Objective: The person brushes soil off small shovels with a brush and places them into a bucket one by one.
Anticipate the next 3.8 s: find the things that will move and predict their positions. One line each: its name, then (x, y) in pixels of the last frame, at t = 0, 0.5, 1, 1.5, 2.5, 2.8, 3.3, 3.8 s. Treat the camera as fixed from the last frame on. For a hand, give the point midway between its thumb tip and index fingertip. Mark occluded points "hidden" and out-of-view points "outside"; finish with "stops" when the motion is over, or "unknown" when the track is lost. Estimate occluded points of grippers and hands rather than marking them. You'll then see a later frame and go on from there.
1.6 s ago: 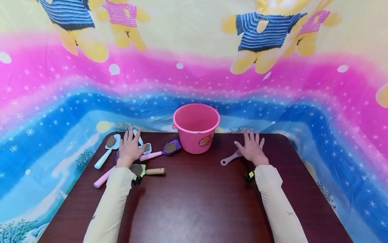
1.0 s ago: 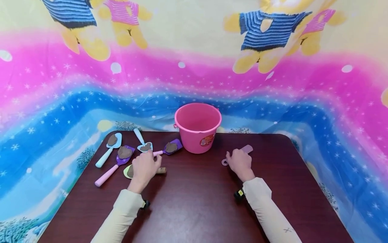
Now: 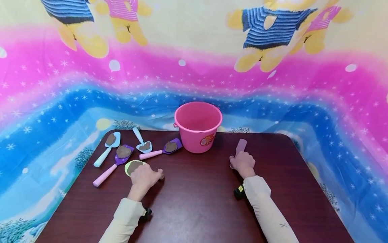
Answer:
green shovel with wooden handle: (138, 169) (139, 169) (133, 174) (130, 175) (165, 184) (180, 177) (190, 161) (193, 152)
mauve brush: (239, 151) (241, 149) (238, 152) (237, 157) (210, 166) (202, 163) (196, 156) (191, 157)
brown lump of soil: (135, 167) (136, 166) (133, 168) (131, 168) (171, 177) (186, 171) (200, 156) (198, 152)
left hand: (157, 175) (145, 182) (131, 189) (129, 188) (158, 191) (173, 183) (184, 166) (185, 163)
right hand: (237, 162) (243, 161) (243, 163) (241, 164) (214, 174) (206, 172) (200, 167) (196, 172)

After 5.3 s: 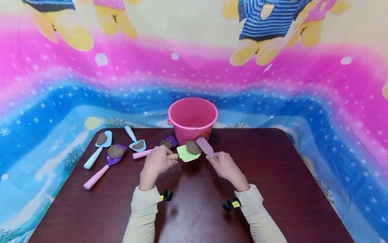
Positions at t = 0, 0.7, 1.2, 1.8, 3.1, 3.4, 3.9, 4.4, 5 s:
mauve brush: (207, 150) (192, 154) (191, 157) (196, 154) (202, 151) (202, 151) (194, 154) (192, 156) (205, 150)
brown lump of soil: (193, 147) (196, 148) (197, 148) (199, 147) (197, 168) stops
left hand: (178, 162) (179, 162) (180, 163) (178, 164) (175, 163) (175, 162) (178, 164) (180, 163) (171, 158)
right hand: (213, 163) (196, 169) (195, 170) (200, 169) (207, 165) (206, 165) (198, 169) (196, 171) (209, 164)

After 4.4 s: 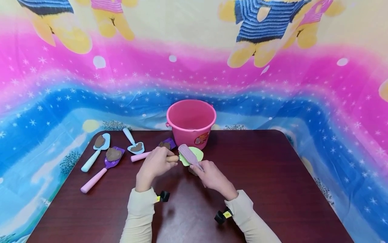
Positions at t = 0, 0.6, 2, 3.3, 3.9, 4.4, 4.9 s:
green shovel with wooden handle: (183, 159) (174, 153) (182, 159) (178, 154) (182, 156) (183, 159) (182, 155)
mauve brush: (190, 157) (203, 151) (187, 158) (203, 149) (192, 154) (188, 157) (191, 155)
left hand: (178, 165) (169, 160) (177, 163) stops
right hand: (195, 173) (207, 166) (192, 174) (206, 163) (196, 170) (193, 173) (195, 170)

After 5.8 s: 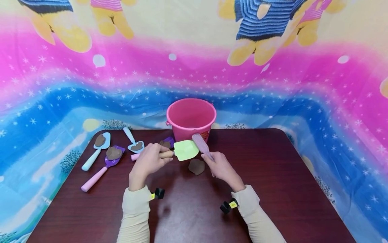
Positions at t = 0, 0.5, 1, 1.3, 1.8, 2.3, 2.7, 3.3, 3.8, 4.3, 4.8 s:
green shovel with wooden handle: (179, 151) (180, 151) (179, 150) (181, 149) (182, 150) (185, 152) (189, 152) (191, 153) (190, 151) (186, 150) (182, 149)
mauve brush: (202, 147) (207, 146) (209, 145) (208, 145) (204, 146) (199, 148) (197, 149) (193, 150) (193, 150) (195, 148) (201, 145)
left hand: (175, 157) (175, 158) (175, 160) (177, 160) (176, 158) (181, 159) (184, 160) (184, 162) (179, 160) (176, 159) (174, 159)
right hand: (206, 161) (211, 160) (212, 159) (212, 159) (208, 160) (204, 162) (200, 163) (197, 167) (197, 167) (197, 163) (204, 161)

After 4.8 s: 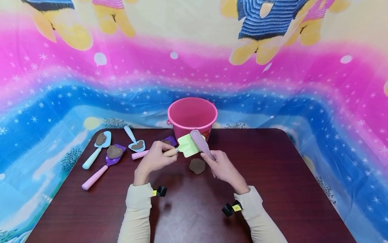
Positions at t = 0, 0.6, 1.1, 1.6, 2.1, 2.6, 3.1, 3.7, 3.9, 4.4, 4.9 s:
mauve brush: (202, 144) (208, 141) (214, 139) (213, 139) (200, 145) (192, 149) (192, 150) (200, 145) (203, 144) (208, 141) (211, 139)
right hand: (205, 160) (211, 157) (217, 154) (216, 154) (202, 159) (197, 166) (197, 167) (203, 161) (206, 159) (211, 157) (214, 155)

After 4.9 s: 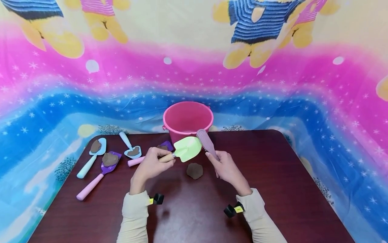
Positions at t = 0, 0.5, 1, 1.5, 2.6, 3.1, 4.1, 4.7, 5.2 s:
mauve brush: (207, 144) (208, 143) (192, 152) (190, 155) (207, 145) (209, 143) (188, 155) (191, 153) (197, 149)
right hand: (211, 160) (211, 160) (196, 169) (194, 171) (210, 160) (211, 159) (192, 172) (193, 169) (199, 165)

